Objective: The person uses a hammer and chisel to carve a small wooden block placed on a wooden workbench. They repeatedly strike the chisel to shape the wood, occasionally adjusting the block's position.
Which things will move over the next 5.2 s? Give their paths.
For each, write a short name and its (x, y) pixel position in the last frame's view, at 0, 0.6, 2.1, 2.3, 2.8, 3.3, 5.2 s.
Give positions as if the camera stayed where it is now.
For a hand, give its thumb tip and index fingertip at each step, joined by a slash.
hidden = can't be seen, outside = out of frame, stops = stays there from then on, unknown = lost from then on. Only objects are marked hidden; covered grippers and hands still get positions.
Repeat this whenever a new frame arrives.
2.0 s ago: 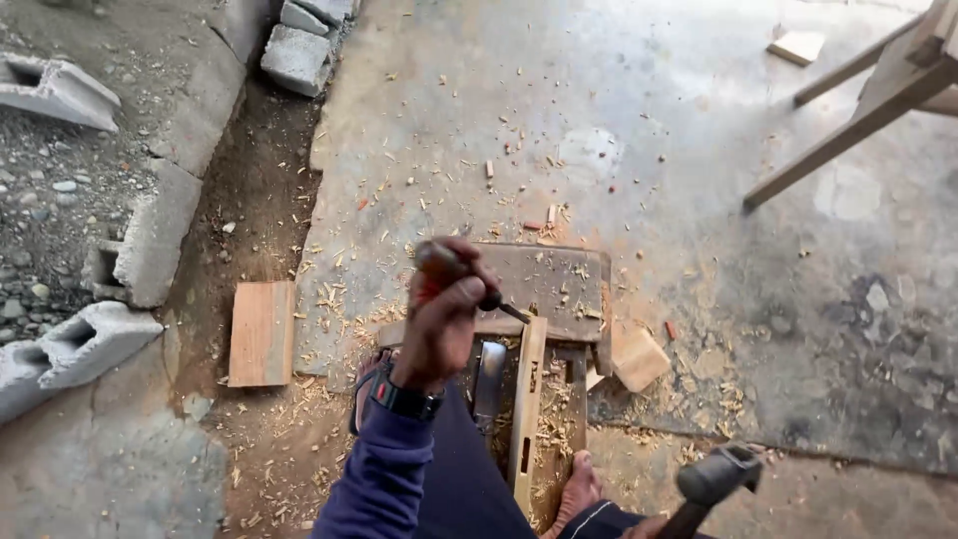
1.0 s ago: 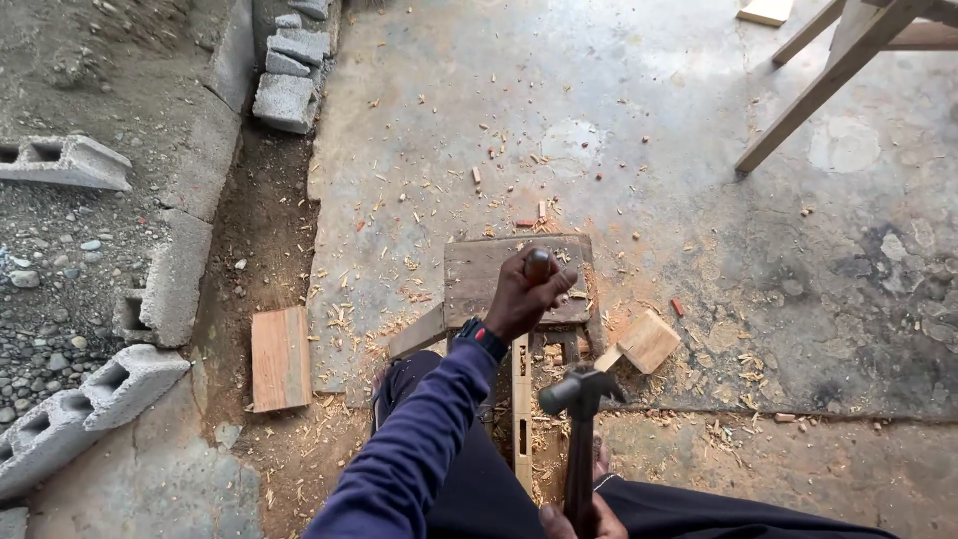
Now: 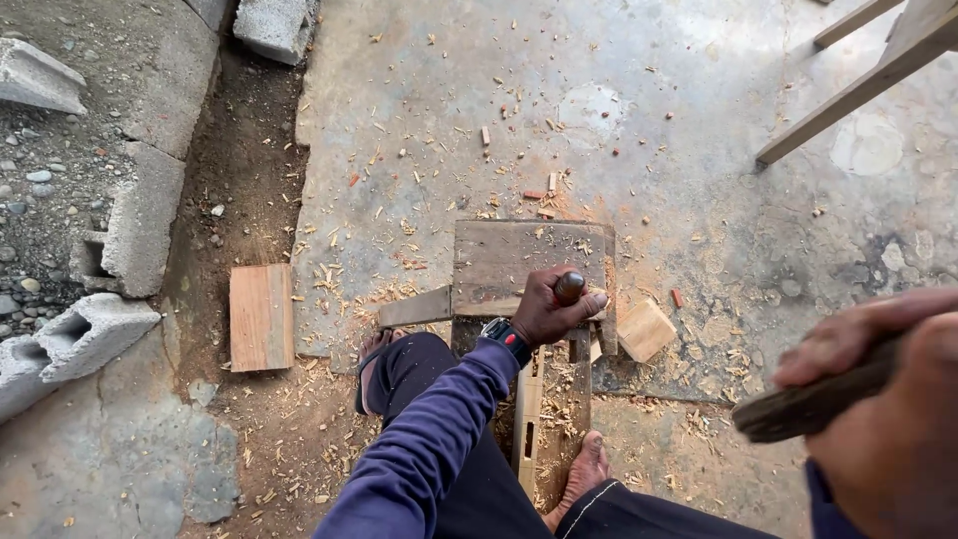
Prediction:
claw hammer: (883, 367) (883, 220) (734, 241) (807, 92) (793, 82) (784, 75) (750, 396)
narrow chisel with red-brown handle: (560, 302) (546, 299) (544, 270) (544, 268) (542, 263) (540, 276) (536, 308)
left hand: (602, 298)/(580, 300) (586, 298)/(564, 297) (581, 241)/(563, 261) (581, 242)/(566, 256) (576, 246)/(559, 266) (574, 254)/(556, 272) (563, 333)/(534, 313)
right hand: (903, 327)/(850, 321) (873, 217)/(821, 229) (723, 299)/(722, 314) (756, 149)/(759, 161) (756, 74)/(743, 104) (727, 121)/(727, 148) (733, 464)/(714, 474)

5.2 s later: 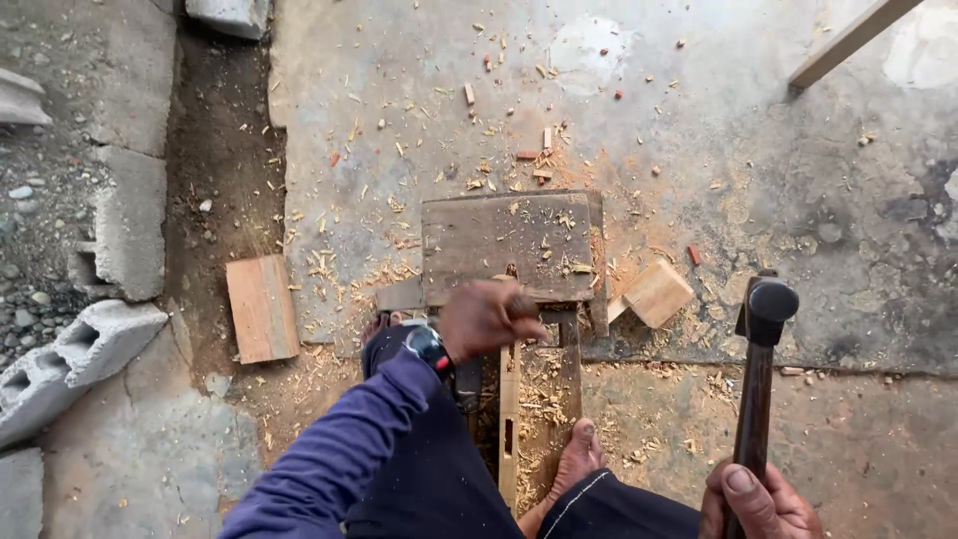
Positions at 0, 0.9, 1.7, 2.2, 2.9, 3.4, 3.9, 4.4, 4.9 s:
claw hammer: (756, 397) (745, 411) (573, 416) (646, 392) (590, 387) (747, 393) (716, 391) (723, 423) (710, 403)
narrow chisel with red-brown handle: (513, 311) (506, 335) (505, 390) (528, 379) (516, 364) (515, 301) (519, 308) (522, 388) (518, 261)
left hand: (543, 337)/(513, 317) (555, 326)/(529, 333) (564, 386)/(551, 365) (574, 401)/(562, 373) (560, 390)/(542, 366) (566, 275)/(547, 292) (567, 322)/(540, 325) (566, 388)/(532, 391) (566, 236)/(538, 265)
right hand: (734, 474)/(715, 482) (726, 479)/(709, 491) (576, 471)/(591, 454) (629, 465)/(631, 457) (591, 457)/(598, 471) (738, 449)/(700, 456) (714, 450)/(682, 456) (723, 471)/(690, 479) (698, 463)/(684, 467)

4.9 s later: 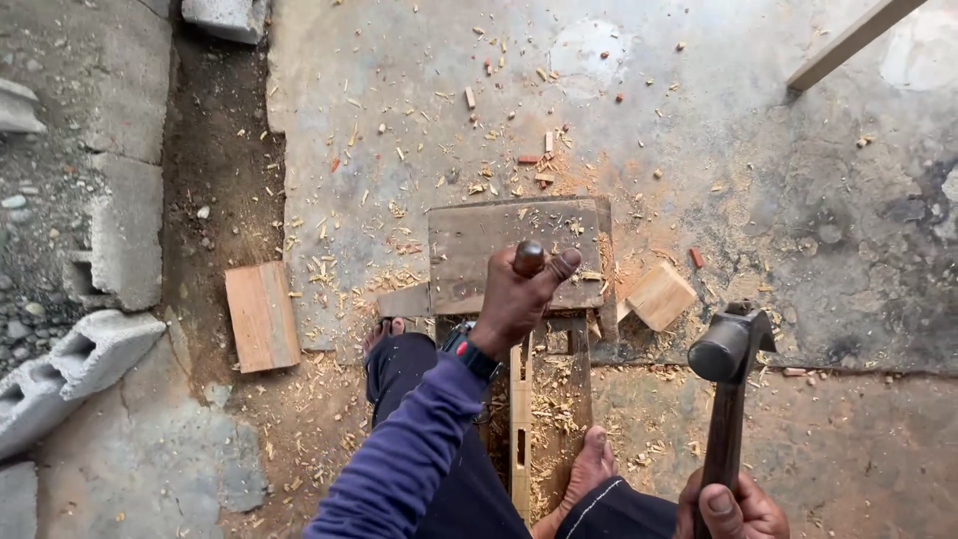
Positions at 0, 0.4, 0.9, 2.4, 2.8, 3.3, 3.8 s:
claw hammer: (724, 427) (724, 416) (746, 458) (732, 477) (752, 486) (741, 475) (739, 477)
narrow chisel with red-brown handle: (527, 284) (578, 375) (532, 432) (550, 489) stops
wide chisel with round wooden handle: (469, 363) (469, 363) (469, 363) (509, 338) (557, 315) stops
left hand: (577, 259)/(547, 287) (615, 400)/(587, 385) (552, 495)/(553, 492) (554, 378)/(547, 342) (611, 345)/(587, 326) (608, 336)/(581, 318) (608, 338)/(583, 321)
right hand: (713, 490)/(697, 492) (711, 484)/(689, 485) (731, 520)/(697, 510) (676, 527)/(675, 511) (691, 528)/(687, 515) (682, 521)/(677, 507) (683, 525)/(678, 511)

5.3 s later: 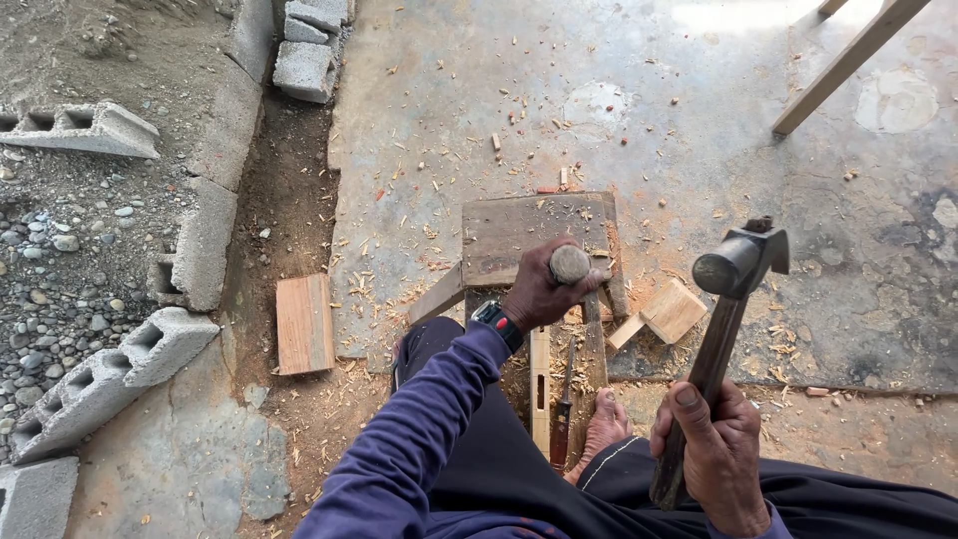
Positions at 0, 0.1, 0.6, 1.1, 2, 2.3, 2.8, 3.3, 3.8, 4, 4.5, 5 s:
claw hammer: (714, 347) (707, 343) (697, 323) (771, 307) (668, 307) (605, 344) (635, 339) (633, 339) (630, 341) (630, 341) (645, 337) (694, 353)
wide chisel with round wooden handle: (564, 275) (565, 285) (565, 294) (561, 294) (559, 290) (540, 292) (550, 262) (555, 292) (556, 307) (555, 307) (559, 314) (552, 315)
left hand: (600, 274)/(579, 267) (602, 287)/(583, 272) (602, 298)/(582, 281) (596, 298)/(582, 284) (590, 313)/(578, 289) (587, 325)/(587, 298) (585, 274)/(569, 264) (592, 296)/(574, 286) (593, 311)/(578, 296) (591, 311)/(574, 300) (590, 322)/(581, 303) (583, 325)/(570, 307)
right hand: (686, 390)/(673, 394) (690, 389)/(670, 395) (683, 377)/(665, 381) (713, 373)/(690, 380) (632, 368)/(628, 374) (603, 377)/(607, 398) (633, 377)/(628, 400) (630, 376)/(622, 391) (628, 381)/(622, 399) (629, 383)/(622, 400) (637, 388)/(629, 396) (650, 400)/(641, 400)

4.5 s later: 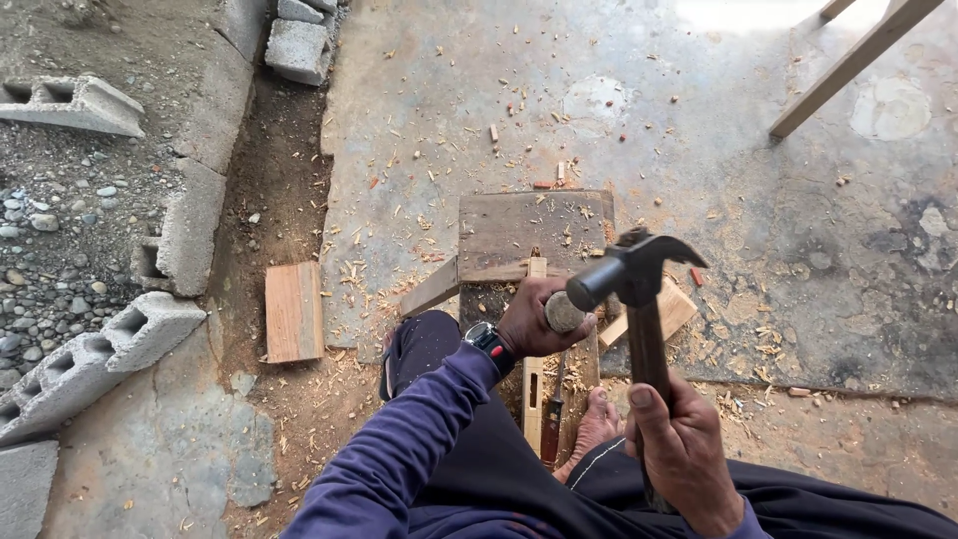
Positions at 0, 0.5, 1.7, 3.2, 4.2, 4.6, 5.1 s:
claw hammer: (647, 341) (699, 360) (662, 336) (643, 321) (658, 315) (658, 319) (651, 326)
wide chisel with round wooden handle: (560, 314) (553, 315) (565, 267) (553, 363) (516, 295) (522, 304) (527, 298)
left hand: (592, 324)/(582, 304) (584, 327)/(571, 308) (606, 282)/(587, 269) (589, 377)/(573, 342) (558, 297)/(542, 292) (563, 305)/(548, 302) (564, 300)/(552, 296)
right hand: (639, 392)/(629, 399) (653, 406)/(643, 405) (657, 374)/(642, 393) (637, 358)/(627, 381) (654, 353)/(639, 375) (654, 358)/(640, 384) (647, 363)/(635, 385)

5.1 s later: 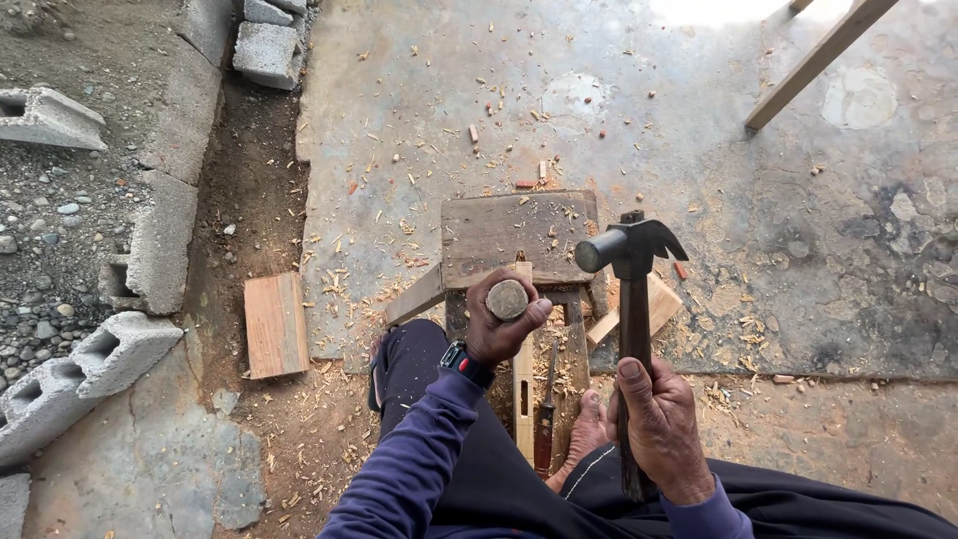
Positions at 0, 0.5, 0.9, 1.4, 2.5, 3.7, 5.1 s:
claw hammer: (633, 326) (610, 334) (571, 337) (596, 331) (653, 382) (627, 386) (612, 361)
wide chisel with round wooden handle: (507, 302) (513, 312) (516, 318) (540, 316) (497, 304) (505, 343) (515, 300)
left hand: (545, 303)/(533, 299) (549, 311)/(542, 285) (553, 332)/(554, 315) (575, 325)/(565, 302) (537, 301)/(527, 300) (545, 345)/(536, 339) (540, 297)/(541, 288)
right hand: (630, 365)/(619, 386) (616, 389)/(622, 379) (583, 381)/(618, 385) (612, 387)/(631, 391) (655, 401)/(633, 414) (630, 408)/(610, 412) (598, 386)/(618, 391)

